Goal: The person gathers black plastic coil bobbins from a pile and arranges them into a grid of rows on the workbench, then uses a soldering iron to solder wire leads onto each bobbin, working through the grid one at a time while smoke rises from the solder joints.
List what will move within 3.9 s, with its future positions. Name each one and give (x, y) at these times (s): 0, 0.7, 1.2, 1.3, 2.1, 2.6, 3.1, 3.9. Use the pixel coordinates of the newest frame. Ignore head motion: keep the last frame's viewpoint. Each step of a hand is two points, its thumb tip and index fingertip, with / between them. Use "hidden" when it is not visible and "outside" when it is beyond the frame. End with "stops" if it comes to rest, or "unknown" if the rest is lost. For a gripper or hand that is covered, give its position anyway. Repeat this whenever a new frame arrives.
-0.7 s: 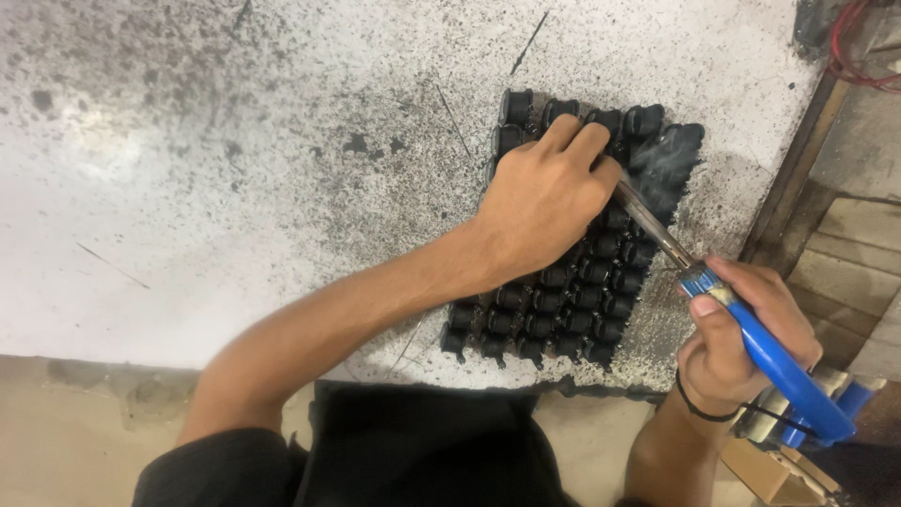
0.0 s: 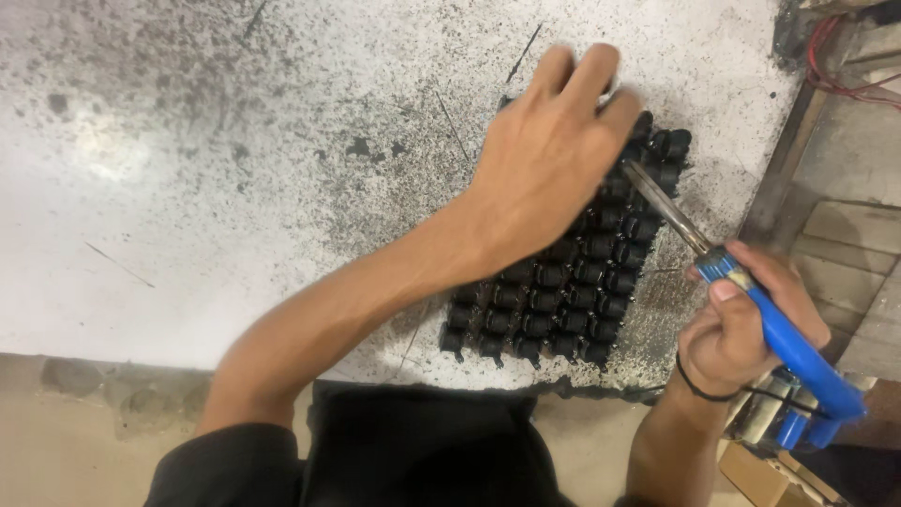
blue soldering iron: (736, 280) (722, 258) (712, 268) (704, 260) (687, 246) (688, 287) (675, 281) (674, 276)
left hand: (597, 132)/(617, 103) (588, 161)/(591, 150) (533, 131)/(565, 101) (536, 135)/(560, 108) (565, 143)/(572, 119) (522, 179)/(537, 150) (539, 187)/(543, 170) (547, 185)/(544, 177)
right hand: (730, 289)/(747, 254) (708, 258)/(722, 225) (715, 278)/(736, 247) (699, 272)/(714, 236) (672, 246)/(683, 211) (682, 294)/(693, 258) (664, 285)/(677, 250) (652, 280)/(668, 239)

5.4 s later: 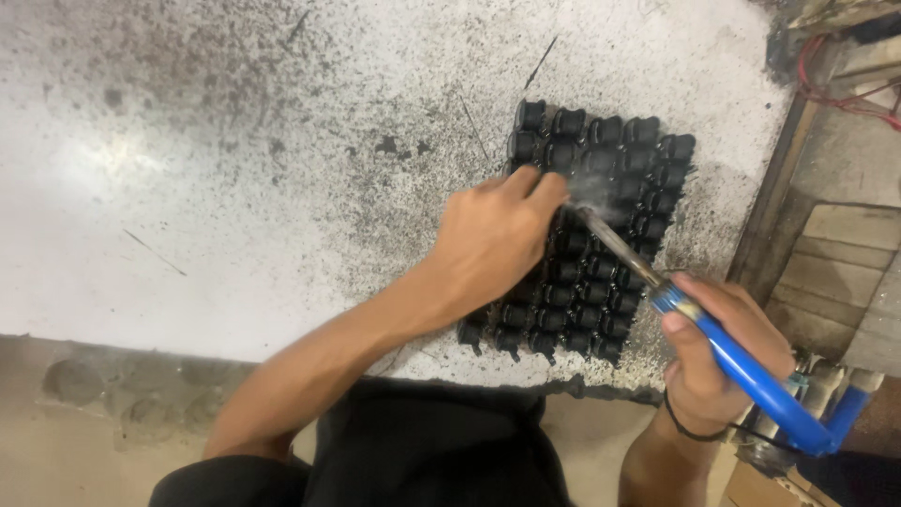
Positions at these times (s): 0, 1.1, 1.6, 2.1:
blue soldering iron: (687, 311) (659, 333) (655, 326) (658, 371)
left hand: (525, 209)/(546, 195) (519, 244)/(538, 226) (534, 242)/(547, 226) (509, 270)/(528, 246)
right hand: (669, 315)/(682, 282) (637, 328)/(655, 299) (644, 332)/(660, 301) (646, 378)/(658, 340)

